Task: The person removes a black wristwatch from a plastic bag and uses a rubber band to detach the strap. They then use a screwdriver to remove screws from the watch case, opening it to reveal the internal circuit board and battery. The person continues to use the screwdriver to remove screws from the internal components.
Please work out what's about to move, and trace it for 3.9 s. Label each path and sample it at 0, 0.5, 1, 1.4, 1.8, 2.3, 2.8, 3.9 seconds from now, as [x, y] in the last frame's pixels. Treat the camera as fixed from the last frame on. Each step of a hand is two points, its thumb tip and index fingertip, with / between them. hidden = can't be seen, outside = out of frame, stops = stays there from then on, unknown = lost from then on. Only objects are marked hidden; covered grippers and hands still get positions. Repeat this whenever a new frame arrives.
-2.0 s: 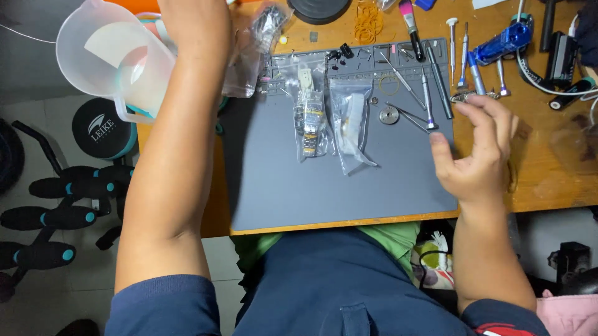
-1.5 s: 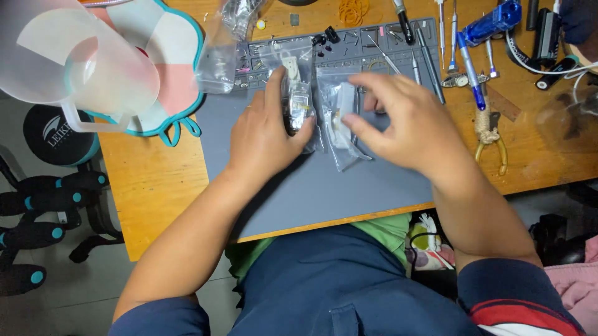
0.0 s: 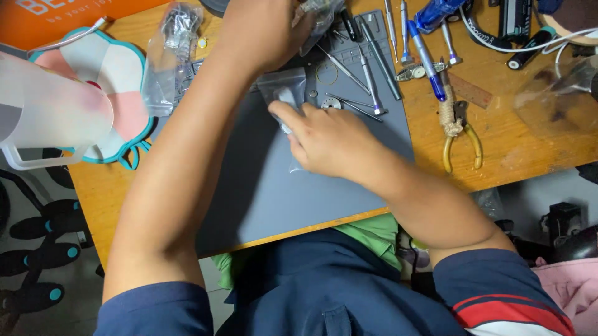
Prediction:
clear plastic bag with gold and silver metal watch: [320, 15] [279, 20] stops
clear plastic bag with white-strap watch: [284, 101] [235, 97] [241, 101] [226, 109] [213, 125] [216, 112] [239, 105] [251, 105]
left hand: [300, 22]/[290, 11] [256, 152]/[251, 118] [217, 120]/[221, 101] [175, 115]/[189, 107] [161, 123]/[183, 121] [183, 115]/[176, 98] [216, 121]/[227, 109] [233, 127]/[237, 116]
right hand: [295, 137]/[278, 110] [251, 128]/[242, 102] [282, 71]/[304, 96] [272, 83]/[275, 99] [261, 104]/[241, 119] [268, 94]/[248, 103] [272, 77]/[270, 78] [281, 70]/[288, 85]

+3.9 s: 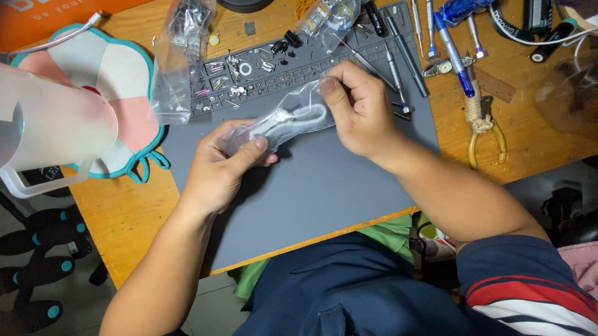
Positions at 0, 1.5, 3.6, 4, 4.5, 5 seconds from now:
clear plastic bag with white-strap watch: [285, 119] [293, 140] hidden hidden hidden hidden
clear zip bag with dark metal watch: [179, 61] [179, 61] [179, 61] [175, 48] [325, 174] [326, 187]
left hand: [263, 142]/[265, 128] [269, 157]/[274, 147] [133, 265]/[130, 259] [132, 112]/[130, 111] [261, 242]/[256, 229] [280, 253]/[277, 245]
right hand: [324, 81]/[327, 96] [313, 87]/[316, 103] unknown

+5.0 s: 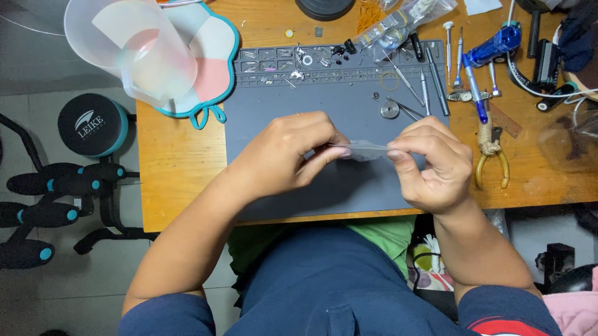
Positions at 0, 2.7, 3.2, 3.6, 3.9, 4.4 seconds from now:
black digital wristwatch: hidden hidden hidden hidden [350, 90] [320, 100]
yellow rubber band: hidden hidden hidden hidden [353, 98] [325, 100]
left hand: [347, 149]/[342, 149] [331, 119]/[325, 126] [330, 119]/[323, 127] [329, 123]/[324, 128] [329, 117]/[333, 88] [316, 106]/[327, 85]
right hand: [392, 146]/[393, 148] [530, 67]/[533, 69] unknown

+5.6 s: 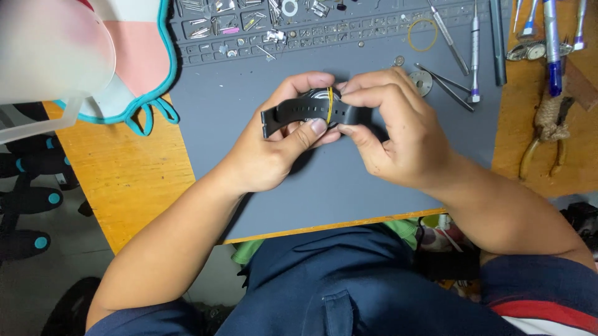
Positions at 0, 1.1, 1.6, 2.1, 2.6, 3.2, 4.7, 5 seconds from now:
black digital wristwatch: [324, 106] [328, 114] [335, 115] [329, 115] [335, 123] [334, 122] [335, 124] [334, 119]
yellow rubber band: [331, 105] [336, 113] [345, 110] [329, 115] [336, 122] [335, 121] [337, 123] [334, 118]
left hand: [323, 124]/[328, 82] [326, 130]/[338, 92] [310, 133]/[344, 98] [332, 147]/[295, 53] [334, 153]/[317, 64] [333, 152]/[317, 64] [336, 157]/[338, 88] [335, 147]/[317, 91]
right hand: [346, 122]/[350, 98] [338, 129]/[366, 124] [352, 114]/[359, 104] [353, 116]/[357, 118] [357, 132]/[360, 129] [352, 131]/[356, 126] [357, 132]/[361, 132] [355, 135]/[367, 113]

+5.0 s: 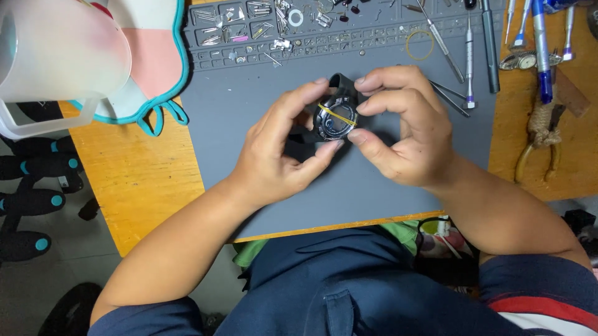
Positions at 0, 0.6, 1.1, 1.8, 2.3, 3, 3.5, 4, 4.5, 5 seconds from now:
black digital wristwatch: [336, 116] [343, 121] [342, 120] [332, 129] [330, 129] [325, 149] [299, 102] [315, 103] [317, 130] [316, 102]
yellow rubber band: [336, 115] [344, 130] [349, 124] [337, 125] [347, 123] [323, 149] [293, 108] [329, 121] [357, 116] [367, 79]
left hand: [337, 143]/[321, 88] [341, 143]/[333, 111] [337, 140]/[338, 112] [331, 145]/[324, 118] [333, 135]/[317, 125] [316, 152]/[322, 164] [281, 93]/[297, 136] [301, 103]/[319, 123] [305, 122]/[301, 153] [301, 94]/[321, 127]
right hand: [356, 130]/[367, 109] [354, 129]/[359, 123] [362, 129]/[370, 124] [353, 131]/[369, 132] [374, 119]/[393, 116] [378, 119]/[387, 110] [350, 119]/[352, 102] [357, 141]/[356, 142] [390, 111]/[383, 115] [356, 121]/[361, 66]

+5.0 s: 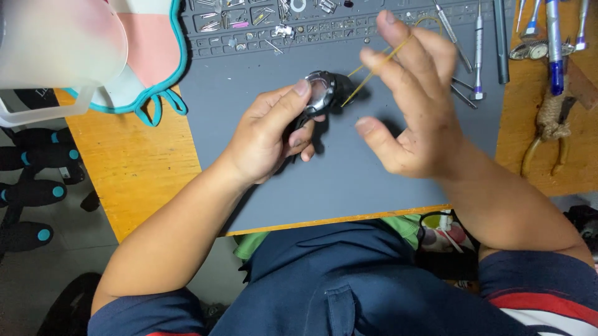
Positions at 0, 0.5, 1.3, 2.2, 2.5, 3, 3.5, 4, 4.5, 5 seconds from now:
black digital wristwatch: [319, 93] [308, 85] [328, 95] [350, 78] [334, 88] [325, 87] [320, 93] [335, 124] [338, 113] [328, 121]
yellow rubber band: [372, 70] [406, 41] hidden [354, 99] stops
left hand: [303, 85]/[324, 119] [291, 75]/[325, 111] [310, 86]/[348, 107] [324, 117]/[331, 69] [319, 95]/[331, 101] [312, 89]/[330, 85] [319, 92]/[322, 98] [340, 143]/[323, 126] [314, 109]/[338, 102] [339, 124]/[342, 90]
right hand: [360, 114]/[366, 55] [389, 69]/[385, 75] [358, 116]/[363, 89] [393, 83]/[382, 71] [380, 98]/[365, 87] [361, 112]/[355, 93] [358, 116]/[350, 100] [357, 126]/[346, 124] [362, 116]/[361, 107] [349, 114]/[366, 118]

